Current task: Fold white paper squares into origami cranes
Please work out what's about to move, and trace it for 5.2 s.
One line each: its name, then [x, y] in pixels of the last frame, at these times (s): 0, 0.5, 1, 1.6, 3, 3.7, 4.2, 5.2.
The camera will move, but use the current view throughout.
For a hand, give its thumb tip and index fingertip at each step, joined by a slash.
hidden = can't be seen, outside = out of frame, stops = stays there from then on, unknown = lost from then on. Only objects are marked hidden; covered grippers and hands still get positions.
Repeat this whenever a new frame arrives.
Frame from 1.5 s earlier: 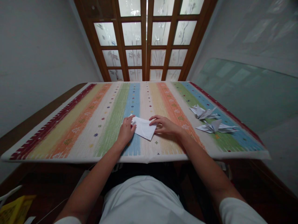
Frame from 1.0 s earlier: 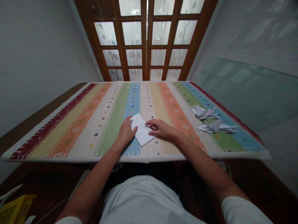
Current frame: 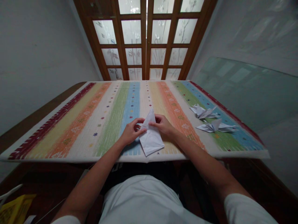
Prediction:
partly folded white origami paper: [150, 135] [148, 135] [151, 138] [145, 131] [144, 125] [146, 124] [148, 128] [149, 130]
right hand: [148, 124]/[147, 122] [148, 121]/[148, 119] [146, 123]/[147, 112] [151, 139]/[148, 132] [151, 126]/[150, 123] [150, 131]/[148, 121] [148, 128]/[146, 125] [146, 124]/[149, 125]

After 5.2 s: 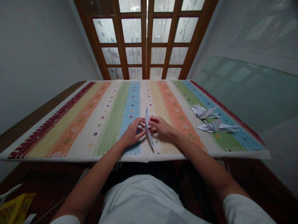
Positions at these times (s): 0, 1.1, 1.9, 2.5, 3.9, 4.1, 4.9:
partly folded white origami paper: [149, 129] [149, 130] [149, 128] [146, 122] [146, 126] [146, 127] [147, 129]
left hand: [146, 131]/[147, 124] [145, 130]/[150, 122] [142, 133]/[146, 130] [139, 125]/[137, 122] [143, 134]/[143, 134] [146, 135]/[143, 135] [143, 131]/[144, 132]
right hand: [146, 124]/[149, 125] [147, 123]/[149, 124] [152, 122]/[149, 121] [152, 119]/[151, 119] [150, 130]/[150, 131] [149, 131]/[149, 131] [150, 125]/[147, 123]

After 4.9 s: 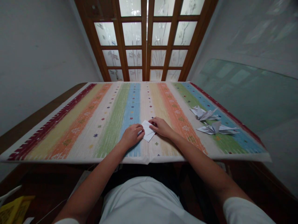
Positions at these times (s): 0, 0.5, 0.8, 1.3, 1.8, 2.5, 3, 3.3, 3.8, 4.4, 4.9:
left hand: [143, 132]/[144, 133] [142, 132]/[144, 122] [142, 132]/[145, 126] [143, 133]/[144, 130] [142, 134]/[143, 132] [146, 137]/[146, 134] [142, 131]/[145, 130] [143, 131]/[146, 131] [141, 131]/[146, 124] [141, 129]/[143, 123] [144, 135]/[144, 128]
right hand: [150, 126]/[148, 124] [150, 127]/[147, 124] [149, 128]/[148, 128] [150, 129]/[149, 125] [150, 134]/[149, 130] [148, 136]/[151, 135] [149, 129]/[149, 124] [151, 126]/[149, 123] [149, 126]/[147, 127] [150, 124]/[148, 125] [151, 129]/[150, 123]

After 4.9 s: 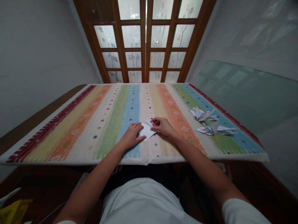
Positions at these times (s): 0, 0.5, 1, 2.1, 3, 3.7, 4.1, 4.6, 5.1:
left hand: [144, 137]/[144, 129] [145, 136]/[144, 126] [147, 136]/[144, 125] [146, 134]/[145, 123] [140, 129]/[144, 124] [139, 129]/[144, 125] [142, 136]/[145, 128] [143, 137]/[144, 134] [140, 130]/[142, 125]
right hand: [150, 130]/[150, 125] [149, 125]/[150, 121] [149, 124]/[151, 118] [146, 132]/[146, 131] [148, 128]/[148, 123] [147, 131]/[144, 127] [150, 129]/[144, 128] [149, 137]/[147, 130] [154, 128]/[152, 129]

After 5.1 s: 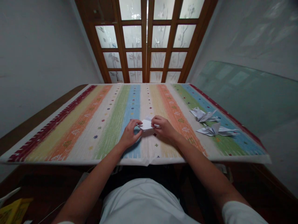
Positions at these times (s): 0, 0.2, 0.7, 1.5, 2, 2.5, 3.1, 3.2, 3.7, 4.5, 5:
partly folded white origami paper: [147, 124] [147, 129] [148, 131] [150, 133] [150, 131] [149, 128] [146, 128] [147, 127] [150, 130] stops
left hand: [141, 131]/[142, 126] [144, 134]/[144, 132] [146, 137]/[145, 133] [146, 140]/[148, 130] [146, 139]/[148, 128] [145, 135]/[146, 125] [147, 133]/[146, 126] [147, 133]/[146, 127] [143, 132]/[145, 126] stops
right hand: [154, 129]/[152, 129] [152, 132]/[150, 130] [151, 132]/[151, 134] [154, 129]/[152, 126] [153, 124]/[154, 124] [149, 134]/[149, 129] [150, 131]/[150, 129] [150, 131]/[151, 128] [149, 126]/[151, 121] [145, 130]/[149, 131] [146, 127]/[148, 129]

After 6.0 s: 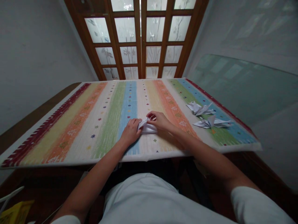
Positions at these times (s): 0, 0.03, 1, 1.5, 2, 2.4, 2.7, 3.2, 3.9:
partly folded white origami paper: [147, 126] [147, 126] [145, 130] [145, 128] [146, 132] [145, 133] [145, 133] [146, 134] [143, 128]
left hand: [140, 127]/[143, 122] [139, 127]/[143, 122] [140, 123]/[139, 125] [144, 130]/[144, 123] [141, 129]/[142, 129] [147, 134]/[144, 130] [145, 135]/[144, 130] [140, 131]/[143, 128] [137, 126]/[139, 122]
right hand: [146, 123]/[146, 118] [146, 122]/[146, 117] [145, 126]/[145, 124] [149, 126]/[142, 123] [145, 130]/[144, 125] [148, 136]/[147, 128] [149, 139]/[146, 130] [147, 130]/[145, 128] [145, 123]/[145, 123]

